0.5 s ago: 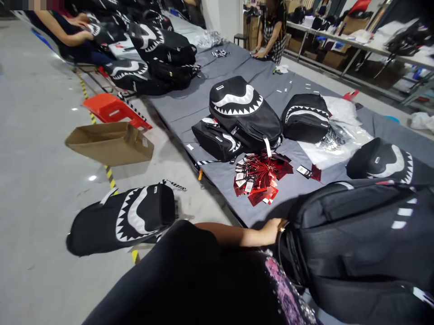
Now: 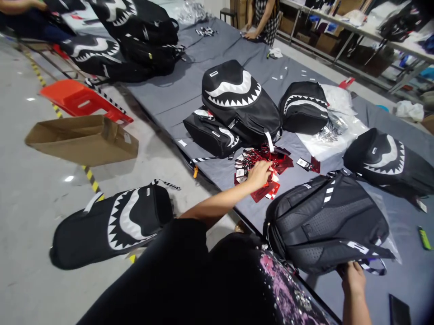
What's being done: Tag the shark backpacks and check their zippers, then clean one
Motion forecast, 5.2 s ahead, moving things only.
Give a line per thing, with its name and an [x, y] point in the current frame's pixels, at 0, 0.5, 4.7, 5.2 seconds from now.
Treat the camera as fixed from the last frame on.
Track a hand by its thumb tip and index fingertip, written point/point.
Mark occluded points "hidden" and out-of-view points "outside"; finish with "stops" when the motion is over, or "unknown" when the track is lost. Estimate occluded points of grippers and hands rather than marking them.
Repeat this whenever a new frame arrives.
black shark-mouth backpack: [240, 102] hidden [237, 119] [237, 119]
black shark-mouth backpack: [338, 230] [320, 224] stops
purple cloth: hidden [353, 268] outside hidden

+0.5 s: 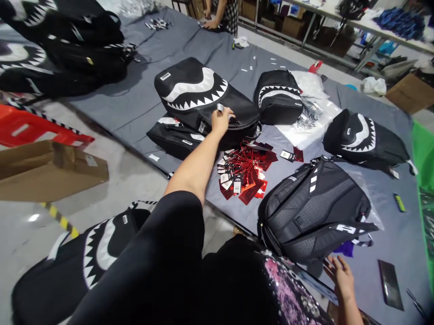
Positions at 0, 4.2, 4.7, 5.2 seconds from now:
black shark-mouth backpack: [313, 212] [313, 212] [313, 212] [306, 236]
purple cloth: [344, 248] [364, 324] hidden hidden
right hand: [331, 257]/[336, 257] outside/[385, 303] unknown

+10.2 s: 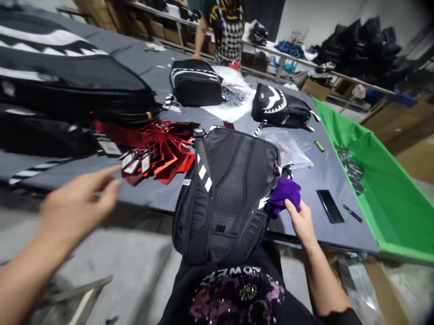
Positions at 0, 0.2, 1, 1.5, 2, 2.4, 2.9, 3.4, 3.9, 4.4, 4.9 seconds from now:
black shark-mouth backpack: [227, 194] [227, 194] [227, 194] [227, 194] [229, 186] [227, 184] [224, 186] [223, 179] [223, 172] stops
purple cloth: [283, 196] [283, 205] [295, 227] [282, 214] [268, 197] [268, 196] [263, 193] [263, 183] [261, 184] [262, 178] [261, 194]
right hand: [286, 201]/[283, 198] [289, 205]/[286, 203] [297, 212]/[296, 217] [282, 206]/[283, 194] [272, 199]/[268, 198] [270, 199]/[269, 198] [267, 195]/[264, 195] [265, 187]/[262, 188] [262, 187]/[260, 190] [264, 190]/[260, 190] [262, 194]/[258, 196]

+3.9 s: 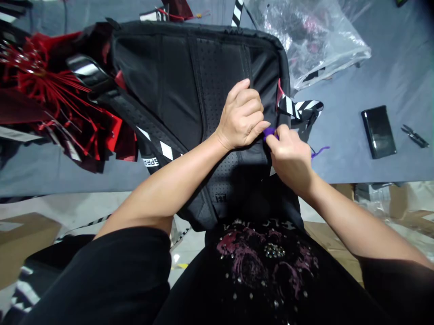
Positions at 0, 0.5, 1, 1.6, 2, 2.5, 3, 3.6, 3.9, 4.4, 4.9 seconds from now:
black shark-mouth backpack: [203, 122] [203, 123] [203, 120] [202, 120] [205, 133] [228, 160] [267, 226] [282, 197] [272, 190] [262, 189] [263, 186]
purple cloth: [270, 133] [270, 121] [271, 148] [271, 148] [270, 121] [264, 170] [285, 181] [310, 194] [269, 191] [271, 197] [279, 193]
left hand: [270, 128]/[258, 127] [269, 130]/[256, 126] [266, 128]/[254, 124] [262, 128]/[253, 126] [263, 128]/[254, 125] [267, 132]/[259, 119] [314, 248]/[309, 197] [227, 173]/[229, 157] [238, 153]/[252, 80] [245, 160]/[258, 95] [248, 147]/[259, 100]
right hand: [272, 138]/[269, 141] [277, 144]/[270, 142] [273, 148]/[268, 151] [273, 146]/[268, 150] [276, 141]/[270, 144] [260, 181]/[255, 183] unknown

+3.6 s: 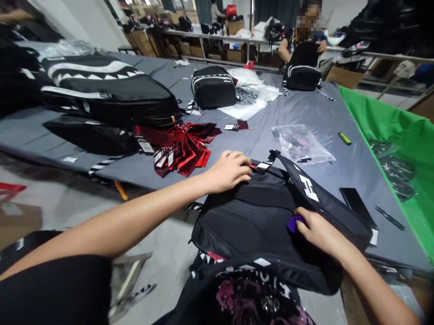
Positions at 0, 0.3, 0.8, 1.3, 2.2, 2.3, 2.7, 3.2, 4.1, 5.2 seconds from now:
black shark-mouth backpack: [275, 226] [268, 218] [258, 212] [259, 210] [254, 207] [252, 208] [252, 208] [253, 201] [254, 208] [238, 193]
purple cloth: [295, 223] [266, 206] [267, 214] [273, 215] [266, 197] [265, 177] [258, 171] [259, 174] [254, 178] [246, 171]
left hand: [249, 180]/[251, 176] [253, 182]/[268, 152] [255, 190]/[269, 158] [258, 183]/[269, 160] [251, 179]/[260, 159] [251, 179]/[260, 159] [249, 172]/[257, 158] [251, 180]/[258, 160] [249, 178]/[256, 159] [235, 177]/[248, 140]
right hand: [297, 218]/[292, 214] [265, 191]/[261, 180] [266, 198]/[259, 195] [269, 198]/[261, 195] [268, 184]/[264, 180] [269, 172]/[267, 169] [259, 192]/[253, 191] [251, 199]/[253, 191] [253, 196]/[254, 190] [248, 192]/[240, 188]

